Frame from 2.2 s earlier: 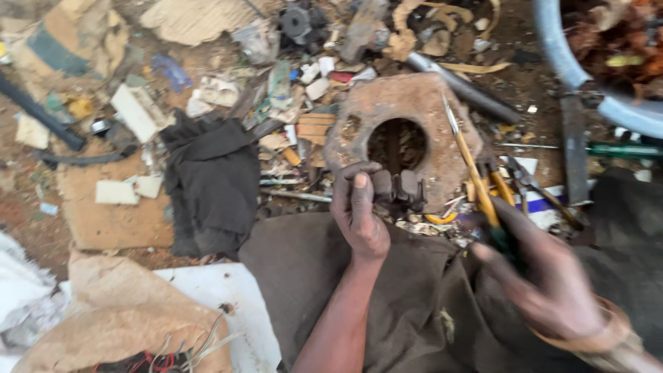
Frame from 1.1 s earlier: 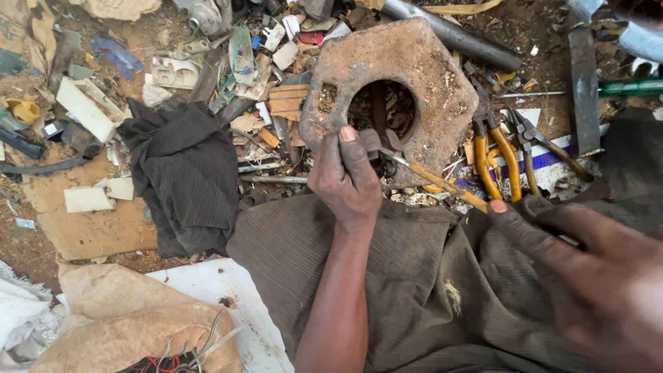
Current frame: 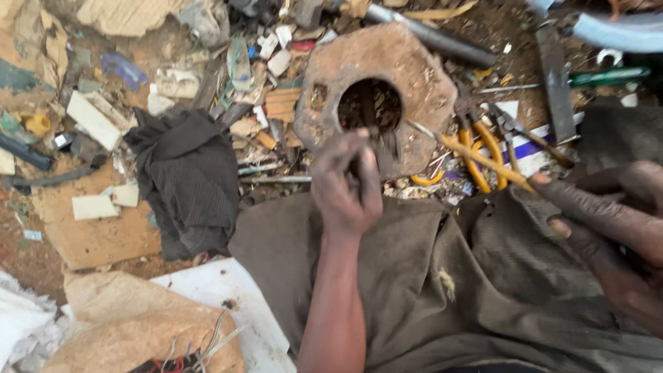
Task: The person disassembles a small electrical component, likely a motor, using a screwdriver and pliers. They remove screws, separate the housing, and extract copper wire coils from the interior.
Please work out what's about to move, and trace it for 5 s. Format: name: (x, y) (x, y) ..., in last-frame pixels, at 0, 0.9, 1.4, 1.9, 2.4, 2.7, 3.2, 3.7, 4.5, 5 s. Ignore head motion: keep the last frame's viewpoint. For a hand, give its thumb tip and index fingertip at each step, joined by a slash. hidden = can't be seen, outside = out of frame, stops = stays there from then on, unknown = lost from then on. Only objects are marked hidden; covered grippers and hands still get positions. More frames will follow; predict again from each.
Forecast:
screwdriver with yellow shaft and green handle: (491, 166) (489, 172) (494, 149) (491, 110) (477, 93) (469, 102) (493, 141) (502, 165) (477, 150) (484, 153)
small round motor stator with copper coils: (373, 152) (380, 153) (381, 154) (390, 157) (411, 152) (403, 154) (395, 159) (386, 133) (372, 121) (401, 129)
left hand: (367, 152)/(351, 138) (384, 175)/(382, 163) (386, 173)/(368, 153) (405, 194)/(375, 123) (427, 205)/(382, 122) (425, 187)/(384, 121) (409, 195)/(399, 141) (402, 159)/(388, 130) (385, 129)/(376, 111) (406, 161)/(407, 139)
right hand: (557, 223)/(540, 183) (515, 216)/(520, 180) (509, 191)/(520, 160) (457, 163)/(470, 145) (440, 171)/(438, 131) (435, 161)/(435, 137) (511, 194)/(518, 151) (535, 214)/(529, 173) (509, 194)/(508, 162) (523, 213)/(503, 193)

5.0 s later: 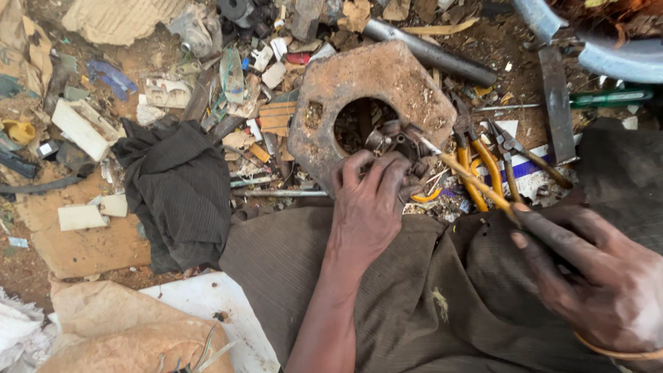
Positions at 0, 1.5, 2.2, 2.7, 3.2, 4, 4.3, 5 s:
screwdriver with yellow shaft and green handle: (481, 188) (471, 174) (426, 158) (490, 121) hidden hidden hidden hidden
small round motor stator with copper coils: (396, 153) (367, 123) (367, 126) (329, 134) (425, 155) (416, 140) (425, 138) (431, 132)
left hand: (401, 186)/(402, 164) (374, 149)/(372, 127) (370, 148)/(359, 126) (309, 161)/(318, 139) (385, 204)/(389, 167) (397, 145)/(394, 142) (435, 167)/(413, 155) (291, 164)/(283, 153)
right hand: (519, 251)/(499, 231) (517, 226)/(506, 187) (464, 182)/(446, 169) (503, 174)/(512, 147) (415, 132)/(419, 89) (400, 117)/(404, 70) (400, 117)/(405, 69) (400, 123)/(408, 72)

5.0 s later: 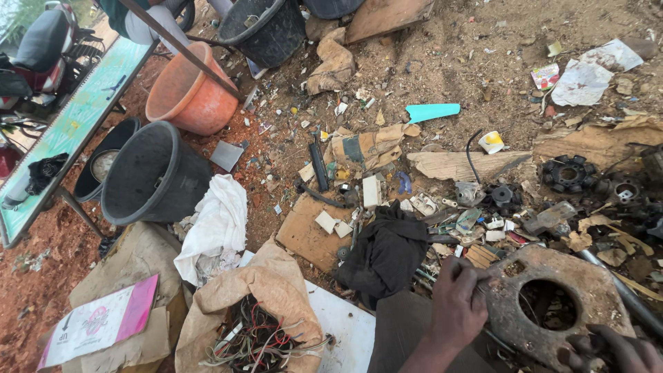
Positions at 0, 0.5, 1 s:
small round motor stator with copper coils: (595, 356) (591, 358) (627, 354)
left hand: (488, 283)/(490, 274) (554, 309)/(572, 325) (488, 261)/(486, 257)
right hand: (569, 330)/(595, 302) (583, 323)/(596, 299) (566, 340)/(581, 304)

